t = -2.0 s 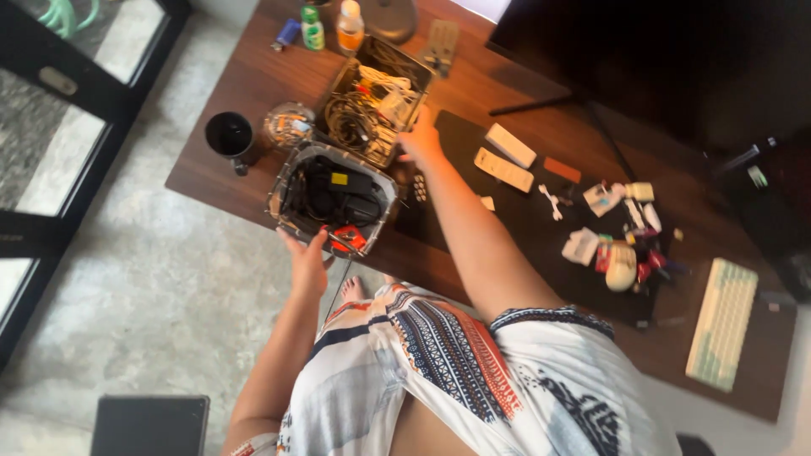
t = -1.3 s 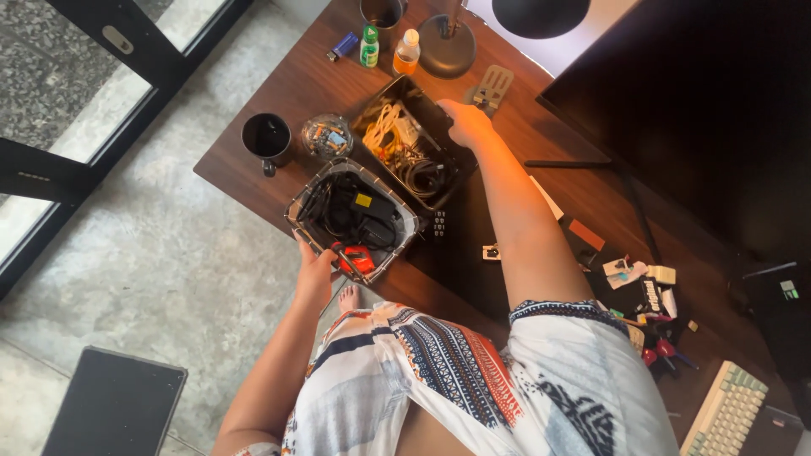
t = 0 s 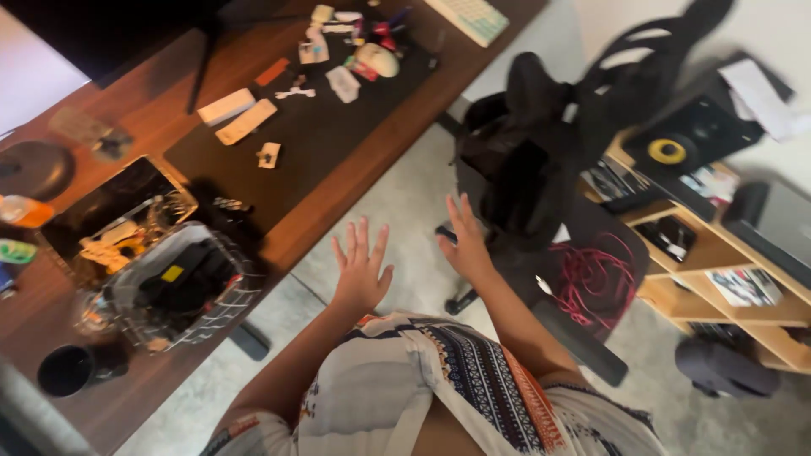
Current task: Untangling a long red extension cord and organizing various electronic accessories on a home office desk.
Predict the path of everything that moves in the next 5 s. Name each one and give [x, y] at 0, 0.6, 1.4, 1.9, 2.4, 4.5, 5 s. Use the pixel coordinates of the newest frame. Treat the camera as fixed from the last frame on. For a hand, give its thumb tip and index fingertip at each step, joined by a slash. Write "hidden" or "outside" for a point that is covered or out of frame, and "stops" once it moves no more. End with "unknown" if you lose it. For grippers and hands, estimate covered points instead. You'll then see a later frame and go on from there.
red extension cord with power strip: [592, 281] [592, 281] [592, 281] [592, 281] [577, 270] outside [726, 408]
left hand: [390, 267]/[382, 227] [547, 345]/[562, 306] [569, 328]/[568, 311] [593, 285]/[584, 282] [546, 279]/[530, 281] outside unknown
right hand: [438, 236]/[448, 197] [597, 344]/[625, 310] [692, 355]/[728, 330] [734, 341]/[740, 313] [697, 343]/[699, 320] unknown

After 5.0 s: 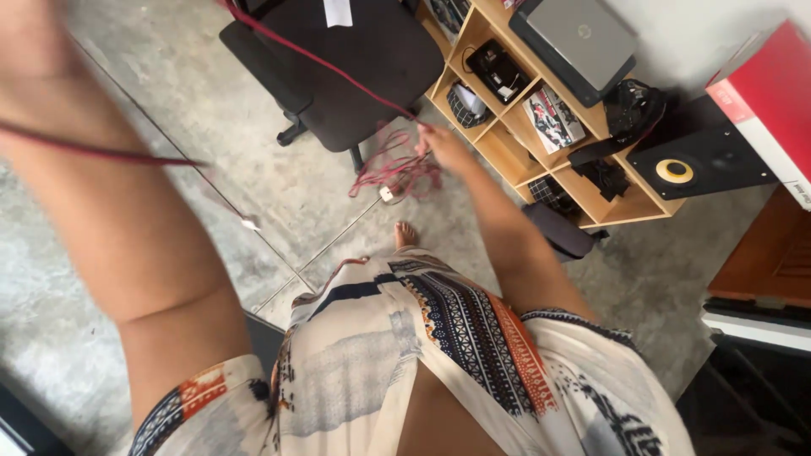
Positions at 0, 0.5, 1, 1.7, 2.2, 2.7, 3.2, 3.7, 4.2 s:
red extension cord with power strip: [400, 162] [365, 182] [368, 72] outside outside outside outside outside outside
right hand: [415, 127]/[417, 145] [423, 11]/[427, 65] [370, 3]/outside outside outside [337, 14]/[330, 11] outside outside outside

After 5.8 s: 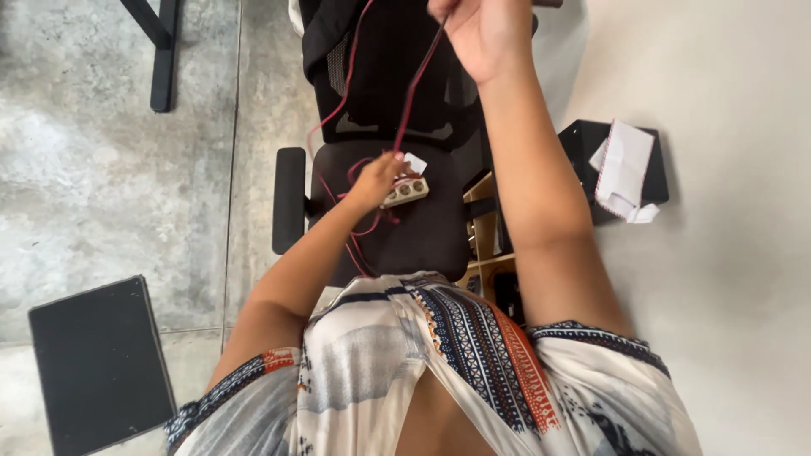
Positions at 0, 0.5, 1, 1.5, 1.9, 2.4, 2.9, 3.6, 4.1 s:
red extension cord with power strip: [378, 184] [401, 127] [381, 151] [356, 173] [384, 155] [376, 174] [376, 190] [386, 207] [361, 196]
left hand: [401, 155]/[410, 162] [261, 38]/[289, 62] [186, 3]/[224, 36] unknown

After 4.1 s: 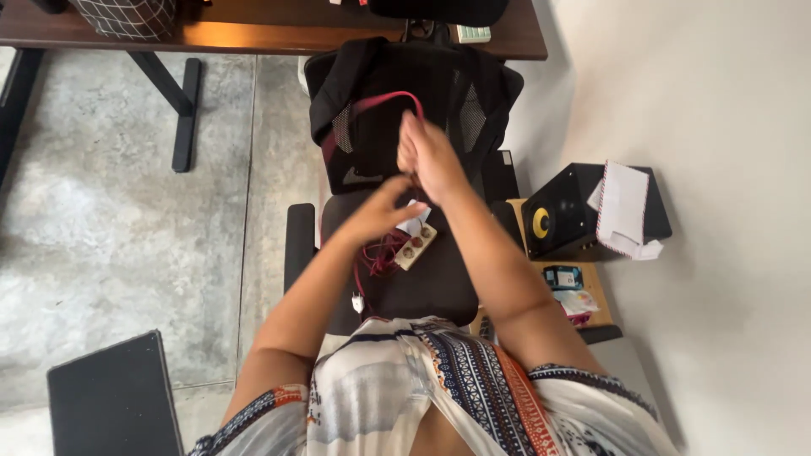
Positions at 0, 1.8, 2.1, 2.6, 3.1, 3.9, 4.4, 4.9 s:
red extension cord with power strip: [384, 248] [367, 251] [356, 248] [361, 248] [365, 249] [362, 232] [361, 248] [363, 260]
right hand: [413, 117]/[416, 150] [393, 100]/[393, 136] unknown

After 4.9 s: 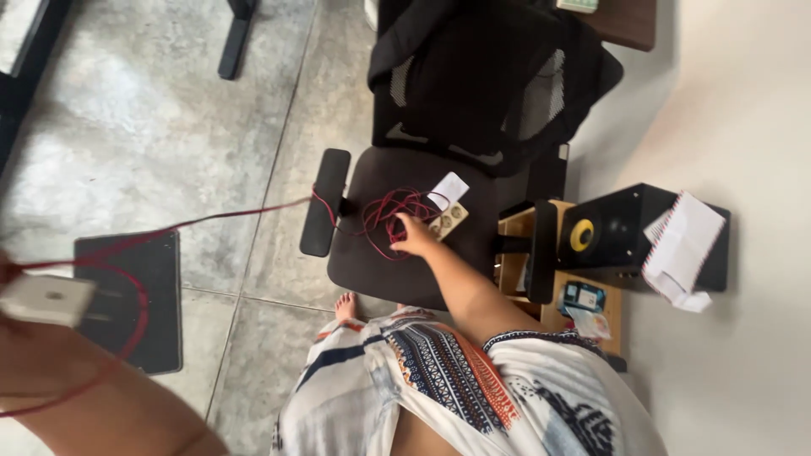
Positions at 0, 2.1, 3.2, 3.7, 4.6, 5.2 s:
red extension cord with power strip: [394, 219] [428, 214] [415, 210] [413, 187] [487, 190] [415, 121]
right hand: [390, 246]/[395, 211] [436, 177]/[427, 175] [445, 192]/[459, 164] [431, 172]/[451, 141] [486, 108]/[483, 115] [431, 111]/[425, 84]

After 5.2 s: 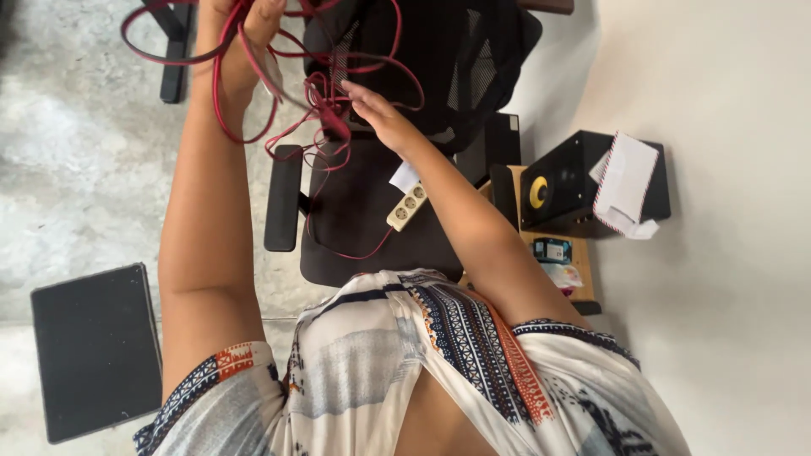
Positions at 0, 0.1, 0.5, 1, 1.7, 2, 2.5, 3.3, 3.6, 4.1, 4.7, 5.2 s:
red extension cord with power strip: [323, 108] [309, 105] [338, 145] [375, 137] [368, 146] [370, 144] [372, 148] [371, 152] [371, 160] [376, 139] [381, 154] [378, 162]
left hand: outside/[280, 11] outside/[263, 19] outside [326, 96]/[316, 100] [314, 127]/[297, 133] [312, 126]/[299, 124] [314, 131]/[307, 130] [311, 124]/[302, 128] [351, 131]/[347, 122] [363, 145]/[366, 140] [383, 152]/[383, 138] [306, 132]/[312, 120]
right hand: [353, 103]/[345, 78] [341, 103]/[331, 80] [365, 119]/[365, 120] [441, 97]/[446, 102] [471, 91]/[469, 96] [458, 98]/[456, 105] [460, 108]/[458, 118] [454, 126]/[450, 96] [402, 145]/[419, 105] [389, 153]/[404, 100] [384, 152]/[377, 106] [408, 153]/[414, 137]

